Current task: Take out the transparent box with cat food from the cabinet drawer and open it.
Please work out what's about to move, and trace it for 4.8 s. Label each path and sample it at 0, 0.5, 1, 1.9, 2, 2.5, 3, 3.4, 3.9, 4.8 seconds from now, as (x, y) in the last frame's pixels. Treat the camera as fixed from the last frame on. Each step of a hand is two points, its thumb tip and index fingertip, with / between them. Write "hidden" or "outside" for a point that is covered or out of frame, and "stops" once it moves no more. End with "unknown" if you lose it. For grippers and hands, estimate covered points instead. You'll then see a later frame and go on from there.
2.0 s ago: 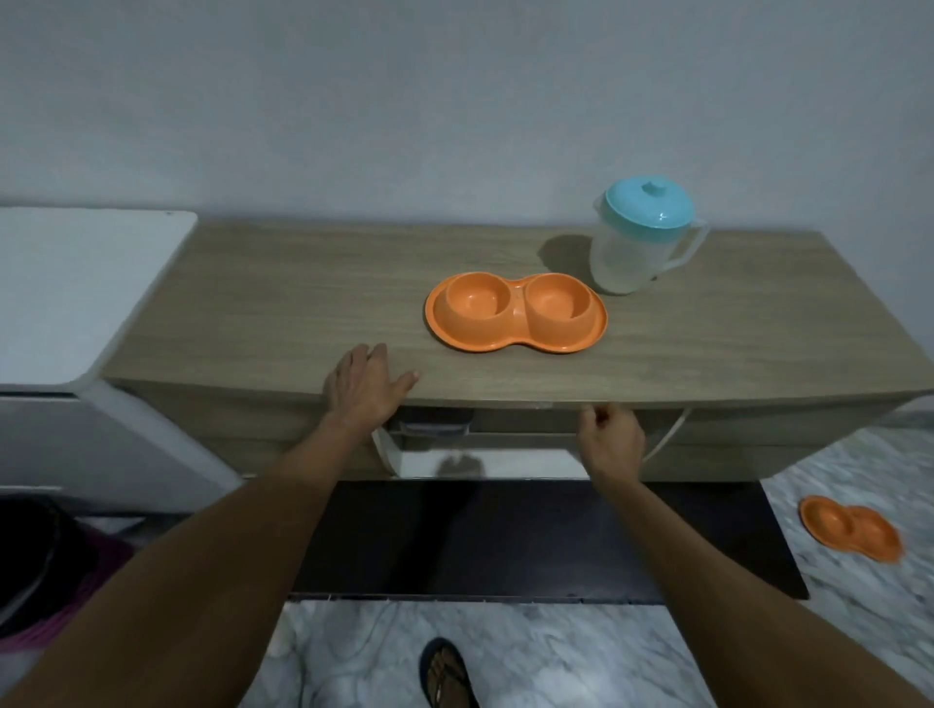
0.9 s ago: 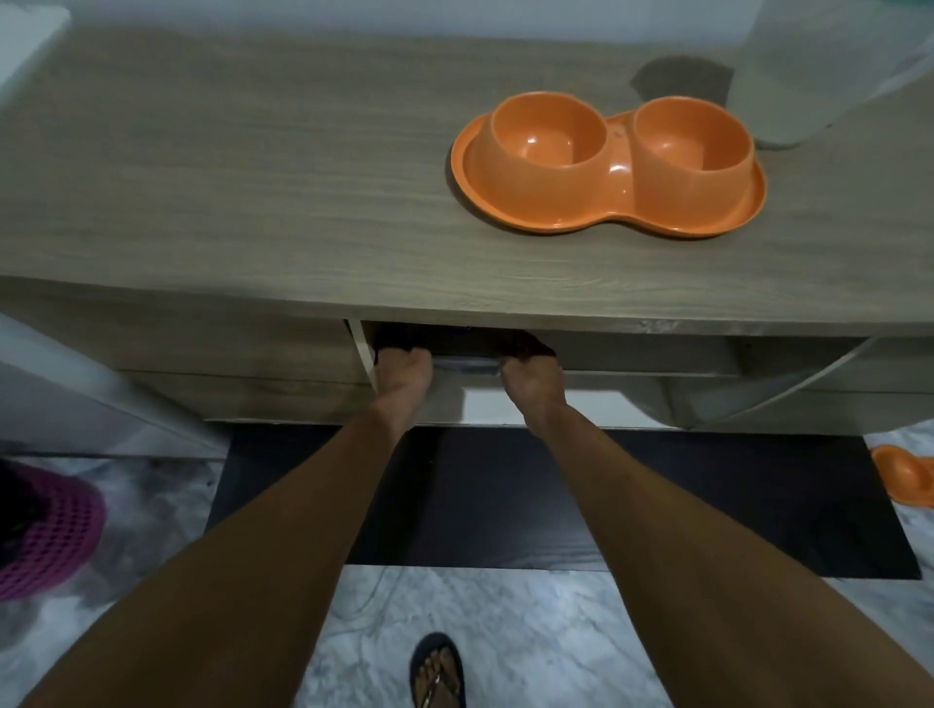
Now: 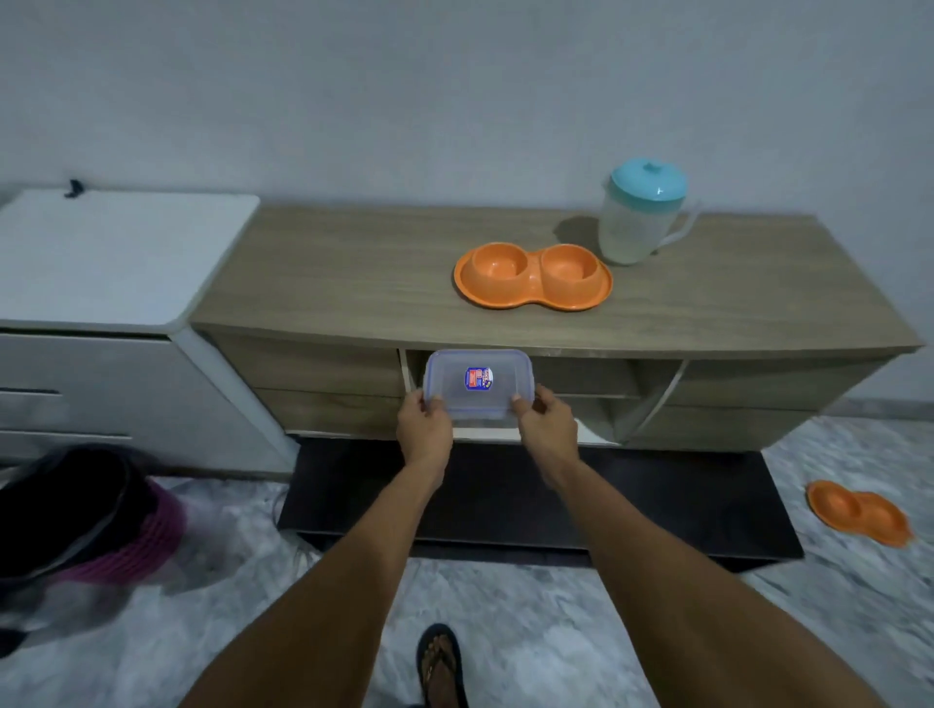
transparent cat food box: (479, 393) (428, 261) (391, 230) (397, 250) (399, 252) (401, 256) (400, 253) (398, 253) (396, 247) (403, 260)
clear clip lid with sticker: (479, 380) (427, 247) (391, 216) (397, 237) (398, 239) (401, 242) (399, 239) (398, 240) (395, 235) (401, 246)
left hand: (434, 397)/(435, 392) (382, 267)/(386, 271) (361, 240)/(370, 241) (370, 246)/(375, 254) (372, 247)/(377, 252) (377, 249)/(377, 260) (376, 248)/(373, 253) (375, 247)/(374, 256) (378, 246)/(348, 275) (400, 262)/(394, 273)
right hand: (513, 396)/(512, 390) (466, 264)/(468, 267) (423, 236)/(432, 242) (444, 240)/(444, 251) (443, 242)/(443, 251) (443, 249)/(442, 255) (442, 251)/(441, 254) (440, 250)/(444, 246) (425, 216)/(447, 226) (392, 215)/(417, 237)

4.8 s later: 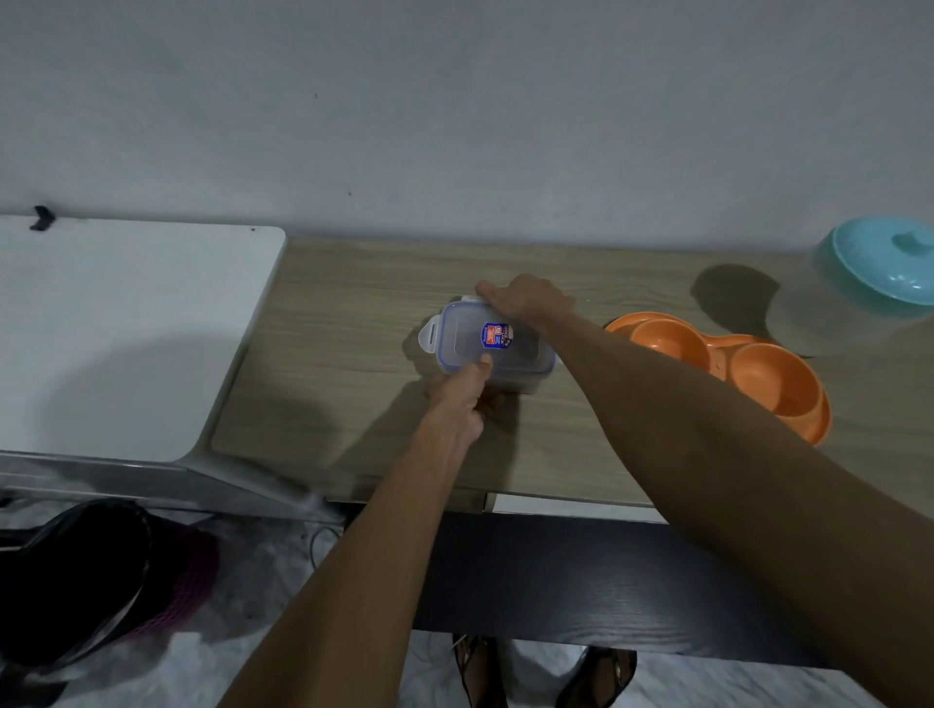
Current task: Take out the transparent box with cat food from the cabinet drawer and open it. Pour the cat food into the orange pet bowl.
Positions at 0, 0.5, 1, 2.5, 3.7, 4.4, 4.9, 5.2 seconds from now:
transparent cat food box: (496, 355) (496, 353) (497, 355) (499, 345) (804, 340) (787, 340) (771, 344) (774, 344)
clear clip lid with sticker: (496, 337) (498, 333) (501, 313) (509, 280) stops
left hand: (493, 357)/(478, 362) (457, 333)/(438, 364) (433, 291)/(439, 317) (462, 273)/(471, 282) (640, 411)/(610, 376) (640, 419)/(610, 391) stops
right hand: (479, 284)/(506, 303) (521, 281)/(551, 316) (563, 315)/(571, 323) (540, 336)/(546, 342) (842, 336)/(867, 350) (785, 341)/(843, 349) (771, 347)/(828, 355) (778, 348)/(832, 356)

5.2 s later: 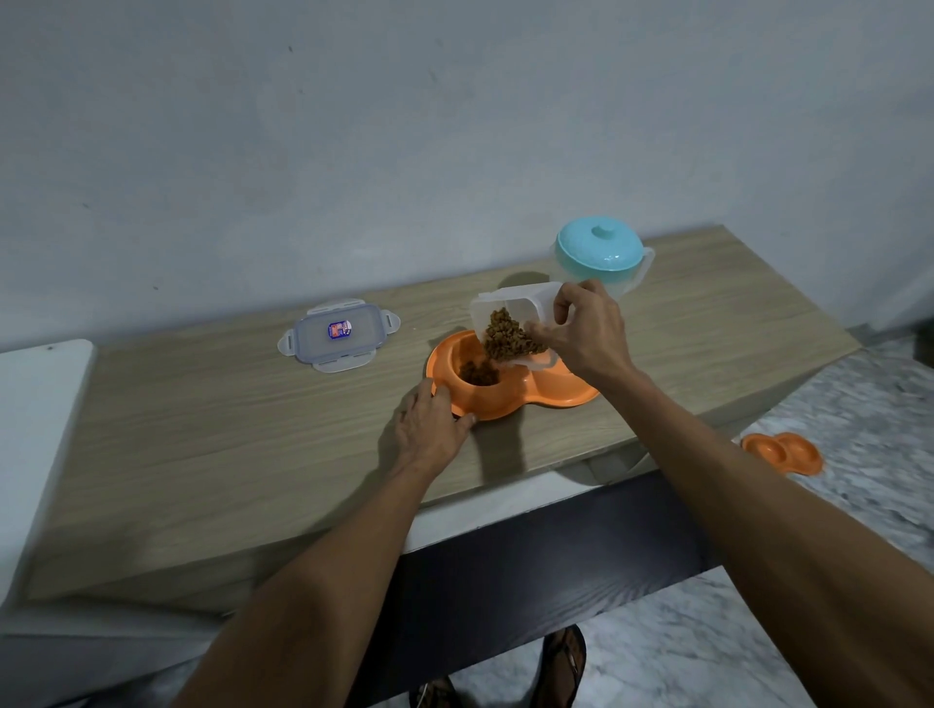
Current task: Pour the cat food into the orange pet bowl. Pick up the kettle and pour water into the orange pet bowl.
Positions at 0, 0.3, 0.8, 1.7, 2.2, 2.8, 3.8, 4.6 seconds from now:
transparent cat food box: (518, 324) (518, 324) (521, 319) (446, 290) (439, 302) stops
plastic pitcher with blue lid: (597, 266) (597, 266) (597, 266) (597, 266) (597, 266) (597, 266) (598, 267) (617, 283)
left hand: (473, 415)/(448, 400) (474, 414)/(448, 400) (474, 413)/(449, 397) (475, 413)/(454, 395) (474, 414)/(451, 400) (487, 398)/(444, 366) (580, 381)/(520, 335) (580, 382)/(521, 334)
right hand: (530, 326)/(561, 322) (530, 326)/(560, 319) (548, 310)/(572, 315) (488, 282)/(488, 279) (473, 283)/(478, 280) (558, 203)/(553, 229) (628, 238)/(638, 255) (631, 233)/(647, 250)

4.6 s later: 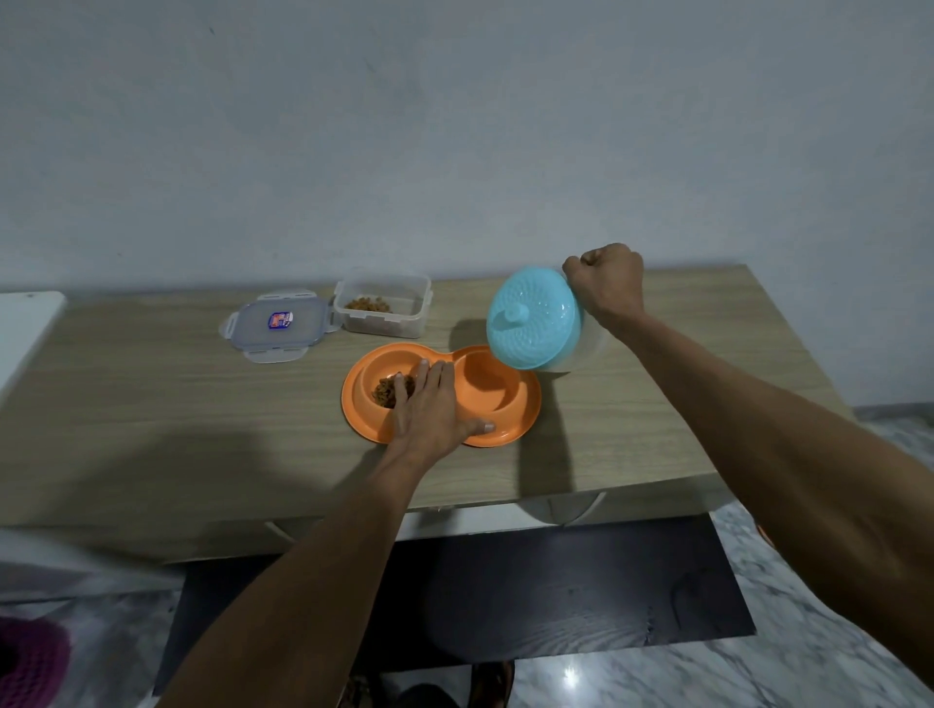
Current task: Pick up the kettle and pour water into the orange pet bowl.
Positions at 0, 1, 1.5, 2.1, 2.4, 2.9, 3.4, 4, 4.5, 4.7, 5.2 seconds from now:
plastic pitcher with blue lid: (547, 321) (552, 327) (551, 325) (553, 323) (552, 324) (552, 323) (553, 323) (563, 307) (552, 289) stops
left hand: (495, 422)/(449, 357) (495, 423)/(449, 357) (496, 422)/(448, 357) (495, 422)/(449, 357) (495, 423)/(448, 358) (495, 423)/(449, 358) (496, 423)/(449, 358) (495, 423)/(448, 357) (495, 420)/(448, 356) (495, 421)/(449, 357) (448, 377)/(394, 338)
right hand: (578, 266)/(590, 289) (578, 265)/(593, 296) (578, 261)/(596, 288) (578, 261)/(592, 291) (579, 259)/(596, 286) (579, 262)/(596, 286) (579, 258)/(597, 284) (606, 269)/(627, 274) (589, 273)/(613, 274) (590, 272)/(610, 278) (633, 310)/(619, 329)

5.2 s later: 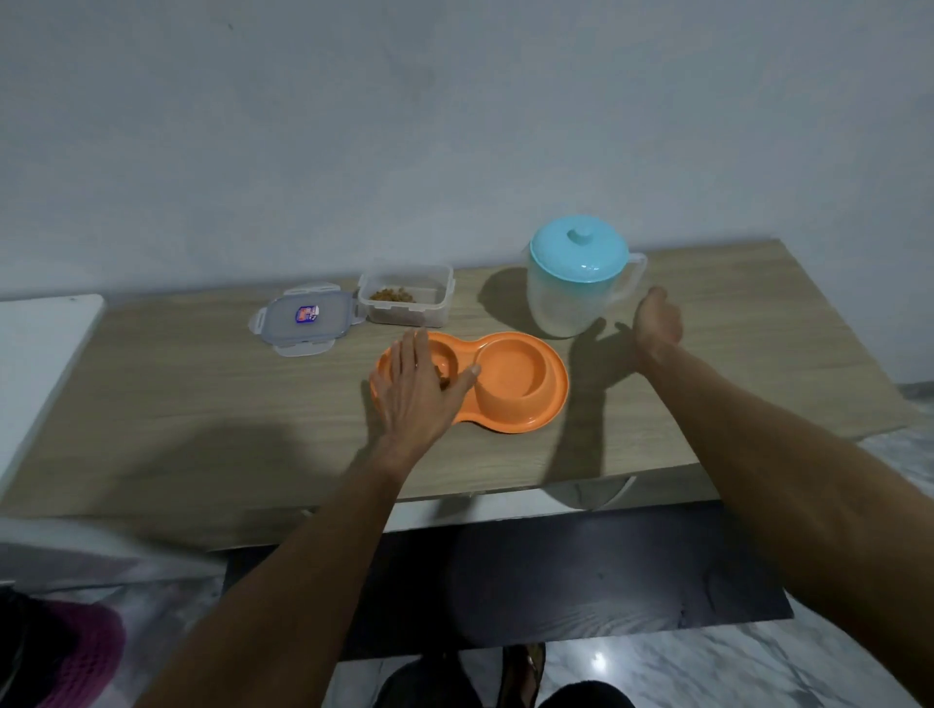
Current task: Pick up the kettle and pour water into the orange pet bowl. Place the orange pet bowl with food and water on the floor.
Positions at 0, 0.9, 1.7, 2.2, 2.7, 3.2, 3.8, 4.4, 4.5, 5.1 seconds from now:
orange double pet bowl: (471, 381) (480, 398) (925, 554) outside outside (859, 494) (755, 514) stops
left hand: (474, 364)/(418, 328) (418, 388)/(402, 401) (817, 501)/(756, 484) outside outside (814, 492)/(808, 501) (719, 517)/(716, 522) (722, 514)/(704, 517) (732, 505)/(708, 504) (817, 510)/(791, 498)
right hand: (660, 291)/(646, 312) (555, 394)/(579, 406) outside outside outside (906, 496)/(907, 495) (788, 518)/(795, 521) (784, 517)/(788, 519) (805, 514)/(805, 516) (883, 524)/(904, 528)

